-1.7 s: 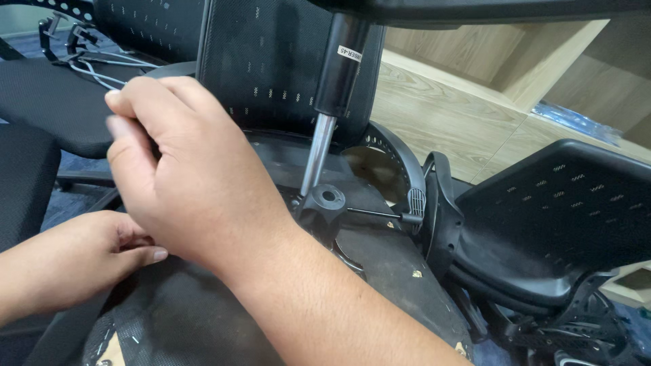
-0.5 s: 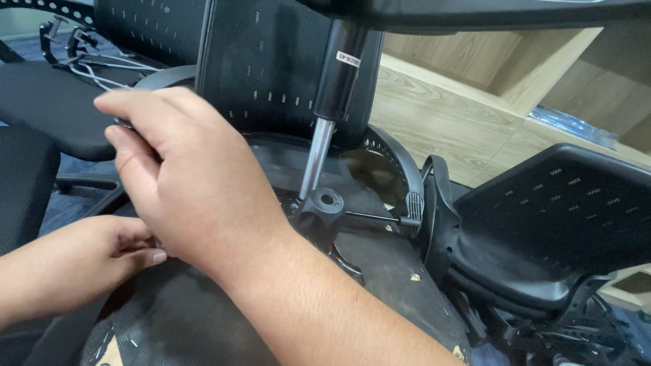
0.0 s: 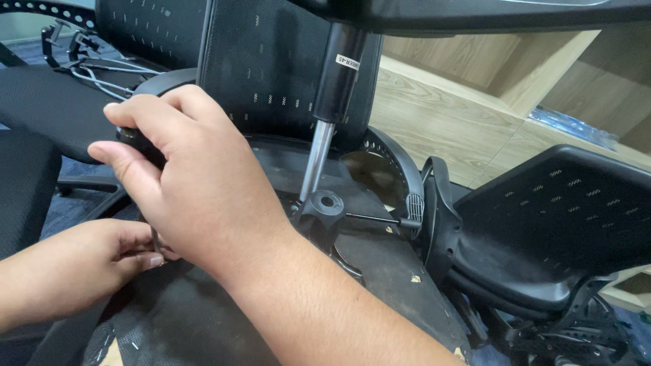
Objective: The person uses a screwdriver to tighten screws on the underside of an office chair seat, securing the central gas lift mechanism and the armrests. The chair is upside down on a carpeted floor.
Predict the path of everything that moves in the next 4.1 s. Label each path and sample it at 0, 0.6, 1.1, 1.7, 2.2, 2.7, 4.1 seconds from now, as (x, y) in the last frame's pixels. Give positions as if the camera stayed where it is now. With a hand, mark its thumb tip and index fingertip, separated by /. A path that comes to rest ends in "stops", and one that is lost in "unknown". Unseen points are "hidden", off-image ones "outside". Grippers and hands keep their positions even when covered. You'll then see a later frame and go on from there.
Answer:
left hand: (171, 260)/(183, 260) (163, 266)/(171, 268) (158, 268)/(166, 270) (159, 269)/(169, 271) (169, 264)/(177, 265) (165, 265)/(177, 262) (163, 265)/(177, 266)
right hand: (114, 154)/(122, 119) (106, 146)/(109, 120) (112, 159)/(127, 135) (107, 147)/(103, 112) (118, 165)/(119, 130) (114, 153)/(123, 122) (117, 160)/(131, 134)

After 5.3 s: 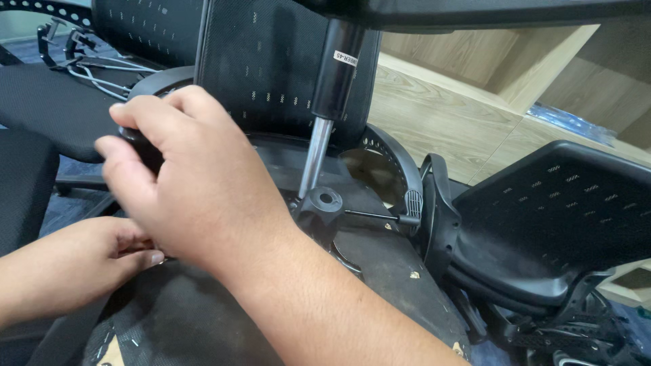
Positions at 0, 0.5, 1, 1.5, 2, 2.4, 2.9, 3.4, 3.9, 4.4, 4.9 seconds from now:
black-handled screwdriver: (150, 166) (148, 169) (152, 164) (149, 165) (146, 166) (148, 169) (157, 199) (176, 191) (288, 192) (388, 193) (427, 227)
left hand: (160, 261)/(167, 266) (162, 261)/(166, 268) (164, 261)/(173, 262) (160, 261)/(172, 262) (157, 262)/(164, 269) (159, 263)/(169, 265) (170, 256)/(175, 257) (162, 262)/(158, 255) (154, 263)/(145, 263) (144, 257)/(158, 254) (309, 264)/(295, 202)
right hand: (109, 150)/(121, 116) (105, 149)/(113, 111) (126, 149)/(132, 118) (122, 153)/(132, 125) (102, 147)/(117, 114) (94, 150)/(129, 136) (81, 166)/(165, 148) (135, 154)/(190, 154) (285, 150)/(308, 161) (411, 161)/(419, 159) (440, 205)/(443, 207)

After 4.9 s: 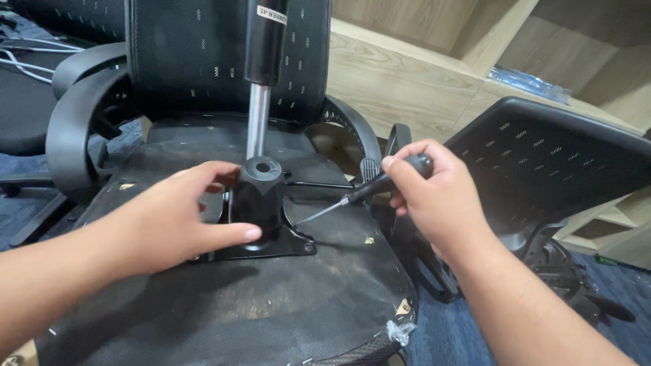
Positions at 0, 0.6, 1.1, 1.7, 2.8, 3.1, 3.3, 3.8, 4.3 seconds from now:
black-handled screwdriver: (372, 187) (385, 179) (395, 176) (392, 178) (366, 232) (368, 232) (370, 201) (407, 194) (382, 210)
black chair seat with tilt mechanism: (247, 252) (247, 252) (247, 252) (247, 252) (227, 253) (230, 250) (238, 254) stops
left hand: (253, 235)/(238, 173) (266, 224)/(250, 167) (207, 241)/(195, 186) (200, 233)/(197, 216) (142, 211)/(102, 218) (134, 207)/(95, 211) (133, 204)/(95, 205) (216, 276)/(177, 273) (273, 280)/(266, 260)
right hand: (383, 163)/(388, 165) (403, 154)/(411, 144) (412, 160)/(415, 126) (397, 164)/(413, 131) (347, 246)/(364, 235) (348, 247)/(372, 239) (349, 211)/(366, 216) (420, 139)/(425, 153) (369, 172)/(377, 175)

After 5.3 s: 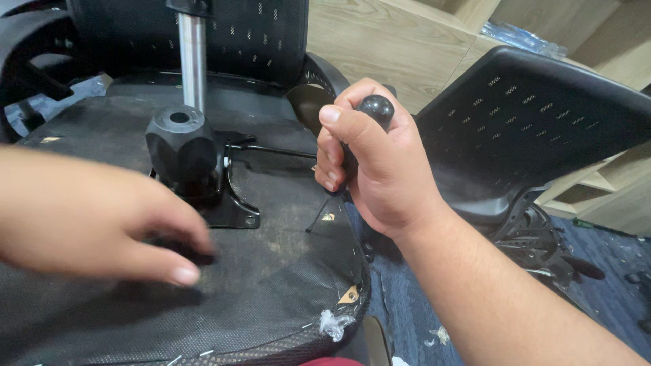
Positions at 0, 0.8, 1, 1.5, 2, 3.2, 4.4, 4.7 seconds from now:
black-handled screwdriver: (346, 168) (345, 165) (347, 165) (350, 161) (354, 160) (356, 160) (346, 131) (397, 117)
left hand: (176, 267)/(187, 245) (69, 198)/(73, 167) (93, 238)/(98, 197) (122, 274)/(94, 251) (138, 235)/(90, 209) (137, 183)/(148, 160) (101, 87)/(100, 86) (118, 80)/(115, 68)
right hand: (331, 115)/(343, 120) (328, 112)/(340, 117) (330, 112)/(341, 117) (333, 106)/(347, 109) (340, 104)/(355, 109) (346, 100)/(357, 111) (375, 101)/(391, 101) (419, 89)/(434, 92)

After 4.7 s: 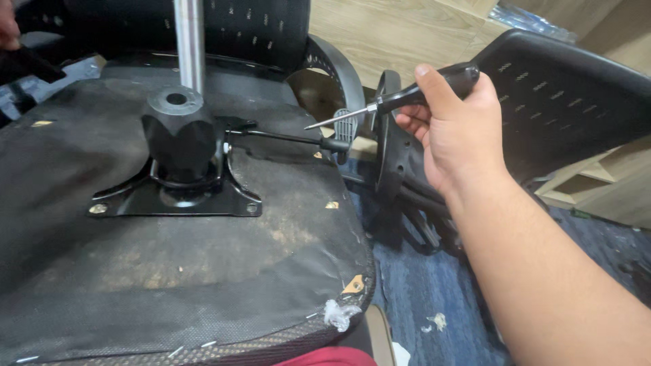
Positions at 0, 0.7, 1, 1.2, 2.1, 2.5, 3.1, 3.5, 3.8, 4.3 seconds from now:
black-handled screwdriver: (399, 99) (397, 129) (411, 131) (401, 132) (395, 137) (379, 130) (391, 132) (374, 127) (380, 123) (363, 126)
left hand: (105, 55)/(102, 44) (270, 263)/(281, 211) stops
right hand: (422, 68)/(437, 72) (404, 99)/(421, 65) (421, 99)/(435, 60) (433, 85)/(445, 73) (412, 78)/(430, 69) (389, 52)/(395, 59) (419, 55)/(421, 62) (417, 42)/(396, 60) (418, 48)/(391, 69) (391, 35)/(377, 63)

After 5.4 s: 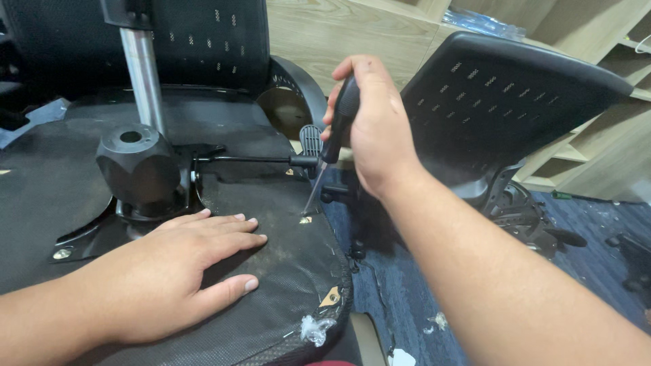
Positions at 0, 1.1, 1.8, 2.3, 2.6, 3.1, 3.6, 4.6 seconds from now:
right hand: (360, 65)/(335, 71) (337, 99)/(324, 68) (345, 123)/(340, 78) (349, 124)/(345, 81) (349, 125)/(346, 83) (339, 110)/(320, 75) (330, 114)/(319, 82) (329, 121)/(337, 85)

